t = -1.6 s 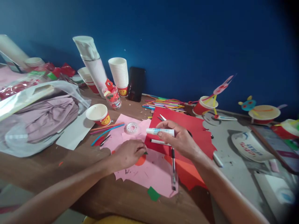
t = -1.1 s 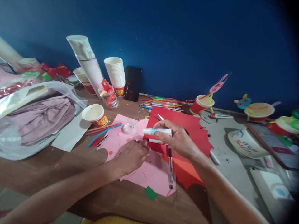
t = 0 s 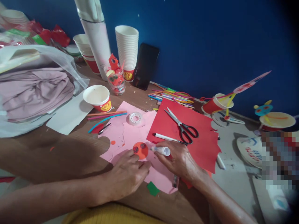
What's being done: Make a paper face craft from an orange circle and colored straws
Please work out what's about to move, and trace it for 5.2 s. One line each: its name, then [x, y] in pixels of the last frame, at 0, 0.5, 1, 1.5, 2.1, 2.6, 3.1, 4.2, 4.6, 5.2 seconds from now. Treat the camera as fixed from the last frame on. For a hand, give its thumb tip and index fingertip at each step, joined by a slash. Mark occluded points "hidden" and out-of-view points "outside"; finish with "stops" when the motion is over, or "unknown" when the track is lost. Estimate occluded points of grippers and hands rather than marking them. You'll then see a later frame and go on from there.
white glue stick: [161, 151] [160, 149] [161, 149] [157, 145] [161, 148] [163, 146] [163, 149] [164, 157] [173, 142] [173, 133]
left hand: [145, 170]/[150, 165] [140, 174]/[150, 165] [141, 172]/[150, 164] [142, 173]/[150, 165] [140, 174]/[149, 164] [140, 168]/[148, 162] [141, 162]/[148, 157] unknown
right hand: [158, 152]/[156, 149] [155, 150]/[156, 150] [157, 151]/[156, 151] [152, 147]/[156, 150] [156, 149]/[157, 148] [158, 148]/[159, 148] [158, 151]/[159, 150] [161, 158]/[159, 157] [168, 144]/[167, 139] [172, 136]/[171, 129]

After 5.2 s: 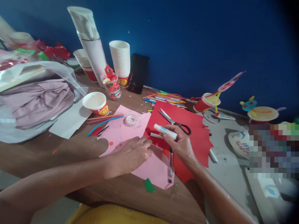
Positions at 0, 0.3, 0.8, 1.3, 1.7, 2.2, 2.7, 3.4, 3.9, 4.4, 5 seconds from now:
white glue stick: [165, 131] [165, 131] [168, 129] [167, 130] [166, 130] [166, 130] [152, 116] [155, 111] [153, 113] [155, 119] [155, 119]
small green paper triangle: hidden hidden hidden [152, 151] [151, 153] [147, 154] [142, 156] [141, 151] [136, 144] [134, 140] [133, 140]
left hand: [145, 152]/[147, 155] [148, 153]/[148, 155] [149, 150]/[149, 152] [151, 148]/[153, 151] [149, 150]/[149, 153] [150, 154]/[152, 158] [139, 156]/[137, 153] [140, 153]/[136, 149] [136, 146]/[132, 144] [133, 142]/[130, 141] [131, 141]/[131, 141]
right hand: [164, 134]/[164, 128] [164, 134]/[164, 128] [166, 132]/[166, 126] [165, 132]/[165, 127] [165, 132]/[165, 127] [165, 132]/[164, 127] [151, 119]/[149, 115] [157, 114]/[153, 113] [151, 119]/[152, 109] [154, 124]/[152, 117] [151, 127]/[145, 125]

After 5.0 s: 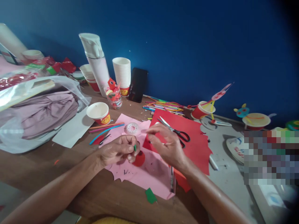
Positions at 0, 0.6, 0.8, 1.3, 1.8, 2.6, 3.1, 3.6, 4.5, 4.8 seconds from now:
small green paper triangle: [135, 148] [138, 154] [141, 146] [141, 142] [139, 143] [140, 148] [140, 142] [139, 153] [142, 154] [140, 160]
left hand: [133, 149]/[133, 149] [137, 156]/[140, 155] [137, 148]/[139, 152] [142, 145]/[138, 144] [139, 145]/[137, 147] [139, 150]/[136, 151] [138, 144]/[136, 145] [137, 152]/[136, 153] [133, 149]/[132, 152] [131, 158]/[135, 159]
right hand: [151, 136]/[146, 133] [141, 152]/[138, 153] [144, 143]/[143, 146] [145, 140]/[145, 143] [147, 138]/[147, 141] [142, 148]/[145, 151] [141, 143]/[145, 147] [143, 146]/[145, 150] [146, 152]/[148, 157] [146, 158]/[146, 164]

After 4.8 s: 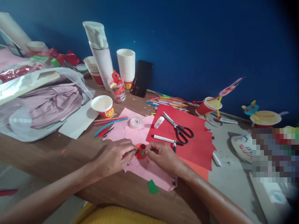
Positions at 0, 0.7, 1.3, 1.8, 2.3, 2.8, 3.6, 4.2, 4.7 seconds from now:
left hand: [134, 151]/[138, 152] [133, 162]/[137, 163] [132, 162]/[137, 162] [132, 161]/[137, 161] [132, 161]/[136, 162] [132, 162]/[136, 162] [132, 161]/[135, 163] [132, 163]/[138, 161] [133, 163]/[139, 161]
right hand: [149, 151]/[149, 157] [149, 153]/[148, 158] [149, 152]/[147, 156] [148, 152]/[148, 156] [147, 152]/[148, 155] [147, 152]/[148, 155] [147, 152]/[149, 155] [150, 148]/[149, 151] [146, 154]/[150, 156]

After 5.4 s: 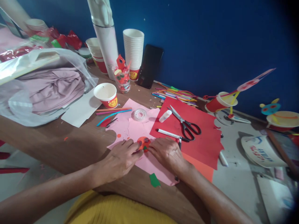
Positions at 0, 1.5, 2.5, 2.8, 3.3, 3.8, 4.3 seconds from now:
left hand: [137, 157]/[142, 154] [137, 156]/[142, 153] [138, 150]/[140, 151] [139, 152]/[140, 152] [144, 150]/[141, 154] stops
right hand: [149, 147]/[151, 148] [153, 152]/[149, 151] [159, 147]/[153, 147] [159, 154]/[153, 150] [156, 151]/[150, 151] [154, 157]/[149, 154] [155, 152]/[151, 152]

